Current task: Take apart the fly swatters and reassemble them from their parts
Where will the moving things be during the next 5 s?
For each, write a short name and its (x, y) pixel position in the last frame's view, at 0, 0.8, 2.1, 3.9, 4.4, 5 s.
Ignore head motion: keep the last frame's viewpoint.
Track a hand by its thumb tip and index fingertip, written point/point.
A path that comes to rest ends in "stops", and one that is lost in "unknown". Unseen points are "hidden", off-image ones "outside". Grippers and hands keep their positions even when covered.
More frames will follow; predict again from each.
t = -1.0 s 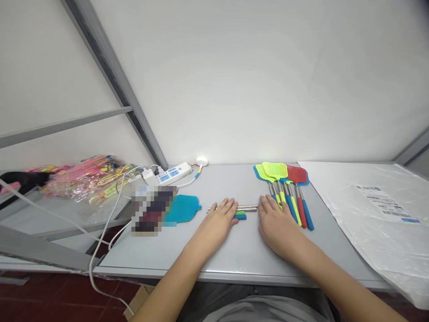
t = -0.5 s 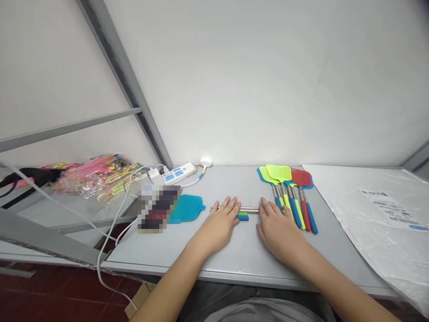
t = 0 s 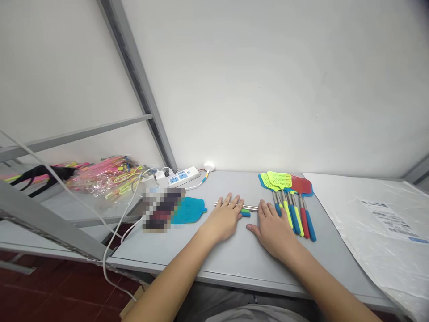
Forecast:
neon yellow swatter head: (280, 180) (280, 180) (282, 179) (197, 243) (208, 230) (192, 231)
steel swatter rod: (284, 197) (284, 197) (284, 197) (237, 249) (243, 239) (230, 237)
neon yellow handle grip: (288, 214) (288, 214) (288, 218) hidden (304, 261) (280, 250)
right hand: (250, 224)/(258, 204) (293, 236)/(290, 218) (282, 190)/(288, 195) (234, 252)/(229, 260) (249, 243)/(240, 237) (221, 242)/(222, 223)

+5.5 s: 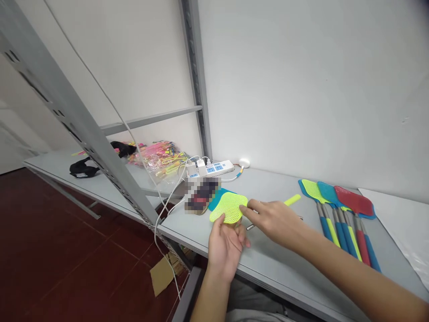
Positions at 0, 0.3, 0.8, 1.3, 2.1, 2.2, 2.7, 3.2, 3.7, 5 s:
neon yellow swatter head: (229, 207) (228, 200) (224, 203) (223, 204) (224, 203) (224, 203) (224, 203) (225, 199) stops
steel swatter rod: (253, 225) (248, 212) (242, 210) (240, 202) (237, 190) (237, 189) (259, 185) (311, 178) (394, 212) outside
neon yellow handle grip: (292, 200) (277, 188) (274, 192) (277, 203) hidden hidden hidden (284, 207) (353, 232) (288, 227)
left hand: (228, 213)/(235, 211) (217, 216)/(219, 222) (229, 213)/(231, 221) (226, 213)/(229, 220) (229, 215)/(229, 222) (228, 216)/(228, 222) (226, 215)/(226, 219) (271, 219)/(270, 211) (346, 234)/(338, 240) (288, 226)/(287, 225)
right hand: (257, 215)/(244, 210) (251, 202)/(242, 201) (249, 204)/(245, 208) (241, 207)/(237, 203) (245, 197)/(236, 193) (244, 193)/(233, 187) (238, 193)/(227, 186) (296, 167)/(291, 162) (399, 187)/(388, 208) outside

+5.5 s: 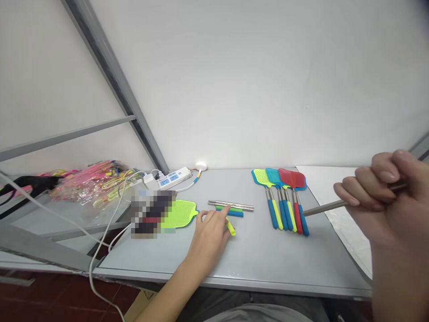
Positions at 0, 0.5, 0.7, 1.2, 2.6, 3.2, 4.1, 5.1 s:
steel swatter rod: (349, 202) (282, 211) (278, 210) (269, 214) (264, 244) (249, 242) (267, 223) (216, 191)
neon yellow handle grip: (230, 227) (236, 225) (239, 224) (235, 220) stops
left hand: (226, 226)/(232, 212) (236, 227)/(237, 225) (239, 225)/(240, 222) (238, 229)/(241, 197) (234, 223)/(234, 208) (234, 222)/(235, 207) (234, 224)/(235, 208) (206, 190)/(210, 193)
right hand: (387, 157)/(391, 182) (268, 184)/(274, 201) (264, 185)/(269, 201) (255, 188)/(260, 203) (265, 255)/(260, 254) (245, 264)/(244, 253) (265, 226)/(261, 224) (228, 192)/(227, 194)

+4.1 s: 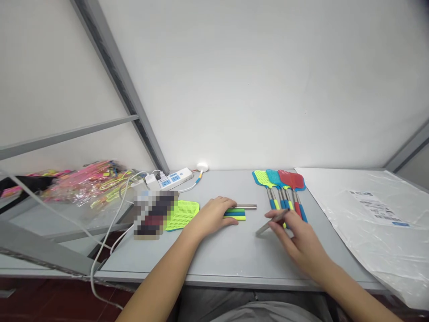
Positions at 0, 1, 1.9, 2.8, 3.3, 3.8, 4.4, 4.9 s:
steel swatter rod: (274, 220) (221, 191) (226, 200) (228, 203) (232, 204) (234, 204) stops
pair of steel rods: (242, 207) (242, 207) (242, 207) (242, 207) (232, 208) (235, 208) stops
left hand: (238, 224)/(239, 208) (211, 190)/(215, 193) (211, 193)/(215, 197) (215, 198)/(221, 204) (213, 201)/(221, 206) (234, 219)/(229, 205) (232, 227)/(231, 205) (231, 225)/(230, 207)
right hand: (271, 223)/(267, 221) (233, 192)/(231, 194) (240, 197)/(237, 200) (242, 200)/(238, 205) (251, 202)/(244, 204) (259, 211)/(246, 203) (262, 209)/(249, 192) (260, 210)/(247, 195)

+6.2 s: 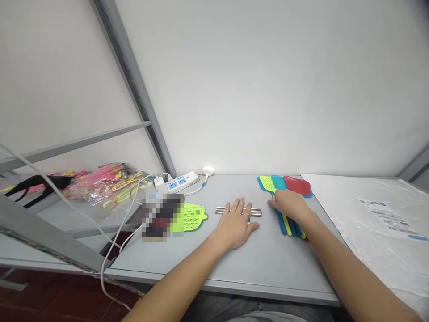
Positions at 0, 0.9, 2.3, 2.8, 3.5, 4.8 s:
steel swatter rod: (239, 208) (239, 192) stops
blue swatter head: (261, 183) (260, 182) (260, 148) (238, 177) (239, 183) (230, 182)
steel rod with blue handle: (281, 220) (276, 215) (274, 175) (261, 189) (284, 196) (286, 192)
pair of steel rods: (239, 213) (239, 195) stops
left hand: (259, 224)/(253, 204) (255, 196)/(252, 187) (226, 168)/(232, 165) (235, 174)/(232, 170) (235, 172)/(229, 164) (226, 173)/(228, 168)
right hand: (271, 200)/(278, 204) (271, 202)/(275, 206) (274, 172)/(271, 186) (261, 189)/(260, 196) (260, 191)/(263, 198) (263, 185)/(262, 183)

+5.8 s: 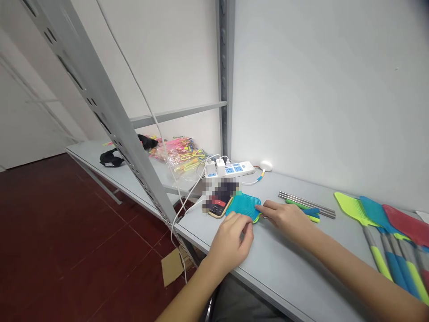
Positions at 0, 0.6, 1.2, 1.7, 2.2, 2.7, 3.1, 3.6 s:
steel rod with blue handle: hidden hidden (423, 240) (407, 238) (410, 244) (417, 238) (414, 251) (408, 243)
left hand: (251, 227)/(255, 229) (280, 217)/(281, 219) (402, 252)/(390, 237) (408, 241)/(386, 258) (409, 238)/(411, 259) (415, 242)/(398, 244) outside/(395, 252) (415, 247)/(385, 250)
right hand: (268, 213)/(257, 209) (305, 222)/(307, 224) outside outside/(422, 214) outside outside outside outside

